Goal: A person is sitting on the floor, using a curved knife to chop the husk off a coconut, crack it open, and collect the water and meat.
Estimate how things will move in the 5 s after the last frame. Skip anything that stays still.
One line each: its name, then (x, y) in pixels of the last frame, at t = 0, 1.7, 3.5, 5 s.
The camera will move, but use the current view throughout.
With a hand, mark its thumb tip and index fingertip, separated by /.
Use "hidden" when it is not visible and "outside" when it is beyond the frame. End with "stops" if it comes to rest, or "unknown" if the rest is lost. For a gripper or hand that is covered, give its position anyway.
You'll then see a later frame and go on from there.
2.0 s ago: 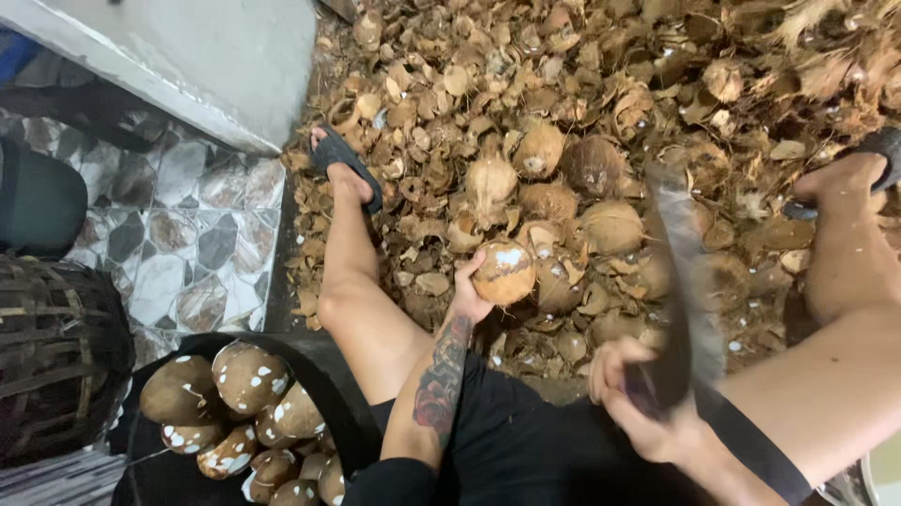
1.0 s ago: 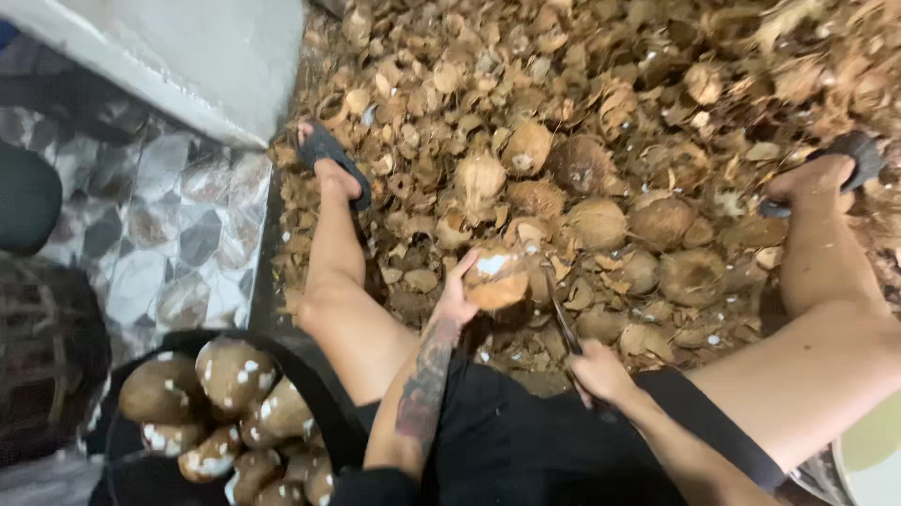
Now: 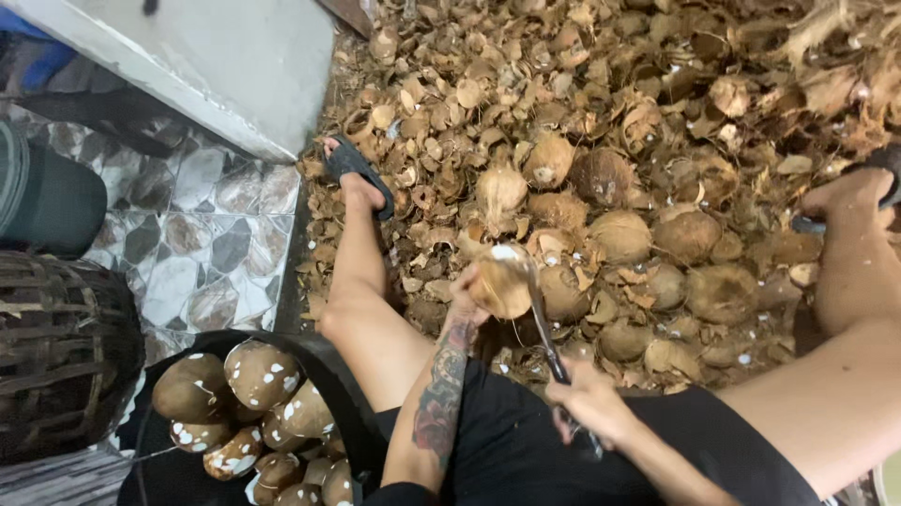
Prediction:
right hand: (552, 398)/(549, 388) (568, 377)/(570, 380) (572, 373)/(583, 378) (556, 394)/(570, 423)

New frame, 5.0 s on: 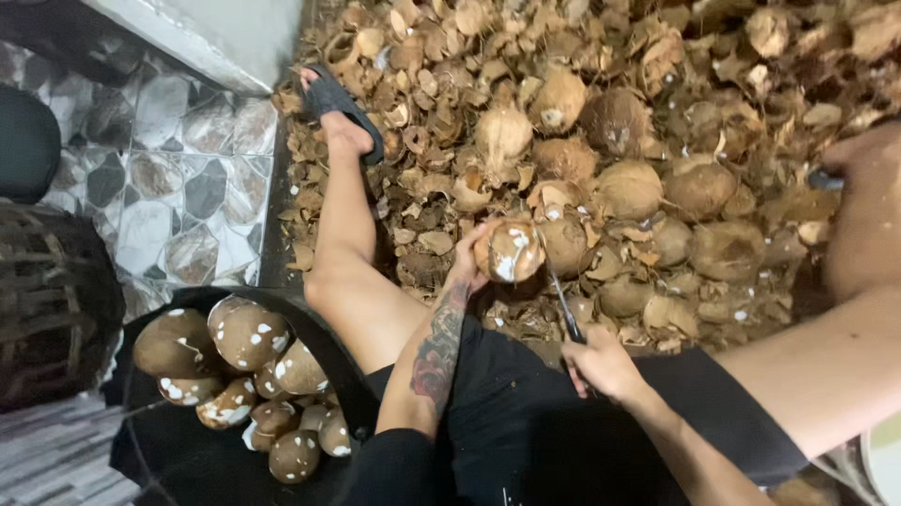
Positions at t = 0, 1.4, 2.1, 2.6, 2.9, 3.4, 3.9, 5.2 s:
partly shelled brown coconut: (510, 250) (607, 173) outside outside outside outside outside outside
curved knife: (562, 298) outside outside outside outside outside outside outside
left hand: (490, 232)/(510, 228) (576, 152)/(603, 144) outside outside outside outside outside outside
right hand: (560, 361)/(574, 390) (794, 440)/(808, 445) outside outside outside outside (893, 487)/outside outside

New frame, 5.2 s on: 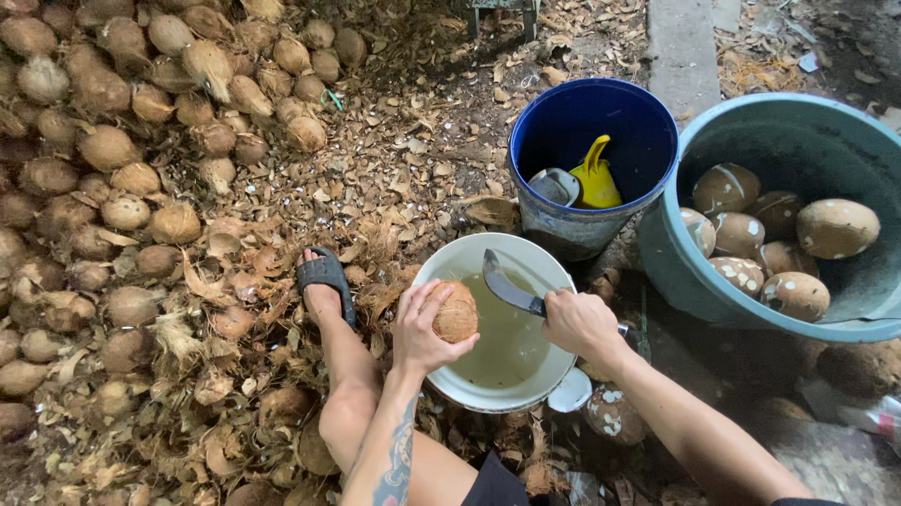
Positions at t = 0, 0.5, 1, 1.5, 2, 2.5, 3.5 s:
partly shelled brown coconut: (450, 312) (454, 308) (458, 304) (458, 312) (455, 314) (455, 318) outside
left hand: (474, 342)/(452, 297) (479, 337)/(457, 293) (482, 334)/(461, 291) (481, 340)/(465, 296) (480, 343)/(462, 299) (478, 347)/(467, 304) outside
right hand: (552, 329)/(563, 323) (549, 330)/(562, 317) (545, 334)/(564, 322) (541, 335)/(563, 319) (544, 331)/(565, 322) (542, 333)/(566, 322) (486, 311)/(503, 310)

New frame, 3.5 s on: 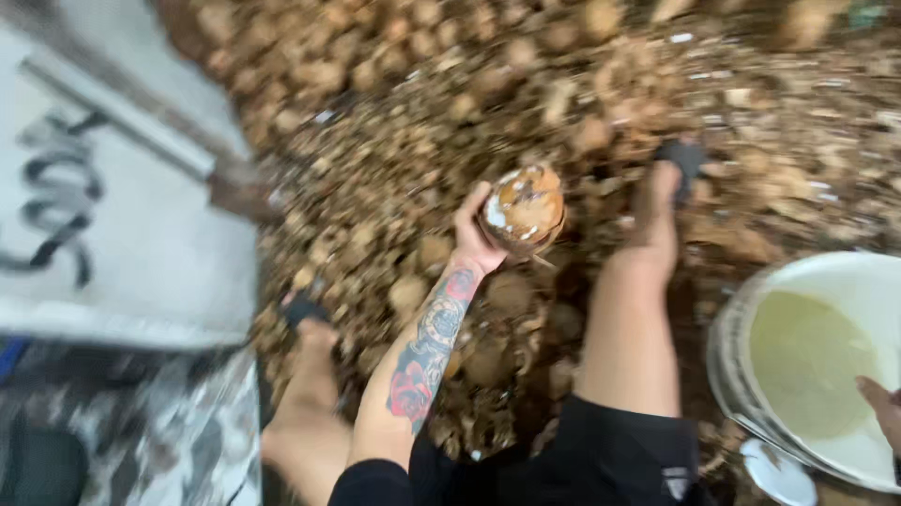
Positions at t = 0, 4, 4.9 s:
partly shelled brown coconut: (524, 208) (438, 365) (446, 380)
curved knife: hidden (491, 388) (530, 402)
left hand: (483, 195)/(509, 193) (408, 357)/(437, 354) (414, 365)/(444, 351)
right hand: (848, 361)/(848, 379) (519, 437)/(522, 431) (532, 440)/(532, 437)

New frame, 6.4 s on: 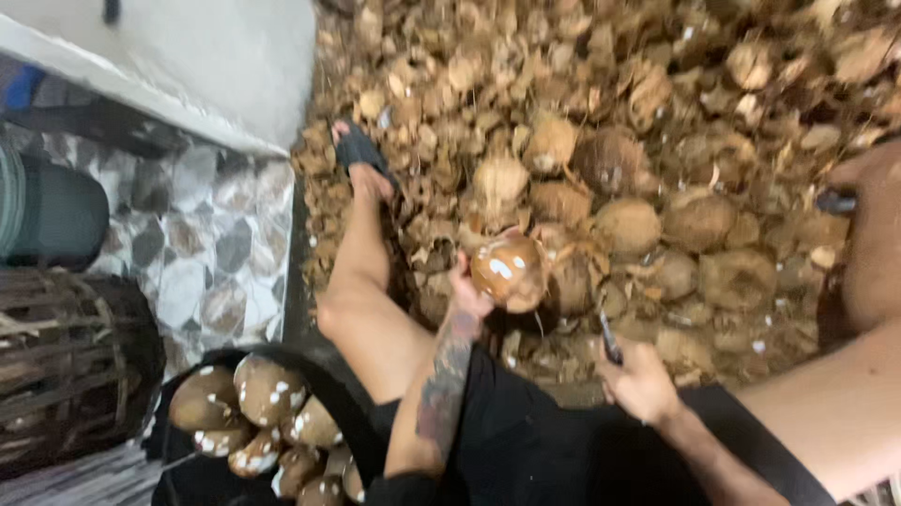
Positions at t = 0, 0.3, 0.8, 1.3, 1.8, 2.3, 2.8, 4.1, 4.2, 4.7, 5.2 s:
partly shelled brown coconut: (508, 273) (513, 272) (516, 267) (522, 275) (522, 269) (522, 293) (514, 280) (526, 276) (523, 269) (522, 282) (519, 273)
curved knife: (607, 335) (671, 434) (696, 317) (566, 326) (587, 319) (598, 341) (591, 323) (570, 324) (576, 317) (592, 335) (573, 328)
left hand: (467, 261)/(513, 244) (494, 255)/(512, 253) (494, 255)/(505, 249) (501, 259)/(516, 243) (492, 272)/(520, 247) (487, 271)/(520, 255) (495, 254)/(512, 264) (502, 259)/(522, 251) (504, 258)/(520, 253) (486, 260)/(514, 250) (495, 256)/(507, 249)
right hand: (596, 365)/(604, 387) (610, 384)/(607, 383) (616, 383)/(641, 323) (575, 377)/(579, 378) (588, 366)/(597, 383) (591, 366)/(608, 403) (587, 382)/(597, 388) (592, 388)/(594, 387) (586, 393)/(591, 388) (602, 380)/(603, 392) (595, 380)/(585, 381)

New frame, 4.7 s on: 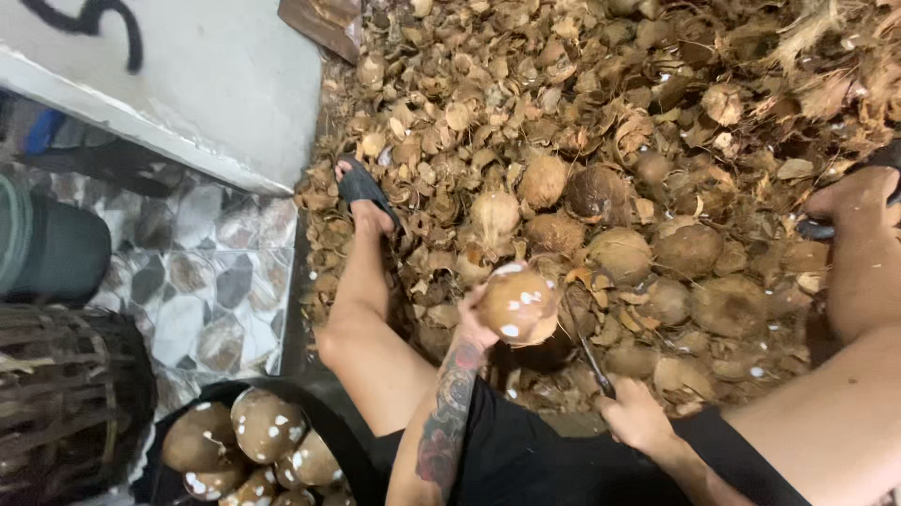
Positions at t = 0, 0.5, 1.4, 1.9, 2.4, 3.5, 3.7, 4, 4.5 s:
partly shelled brown coconut: (520, 304) (517, 294) (488, 290) (492, 306) (507, 293) (498, 283) (508, 286) (500, 300) (518, 287)
curved knife: (590, 354) (571, 348) (600, 348) (583, 359) (567, 339) (569, 332) (574, 348) (644, 323) (571, 330)
left hand: (484, 282)/(512, 272) (493, 278)/(505, 272) (448, 278)/(499, 266) (456, 281)/(486, 274) (475, 273)/(496, 266) (475, 273)/(493, 272) (479, 269)/(498, 263) (458, 279)/(481, 261) (489, 274)/(510, 274)
right hand: (601, 399)/(603, 411) (594, 400)/(585, 401) (592, 379)/(604, 406) (598, 404)/(605, 428) (582, 397)/(584, 399) (585, 385)/(582, 396) (581, 403)/(583, 409) (612, 396)/(616, 396) (584, 389)/(582, 382)

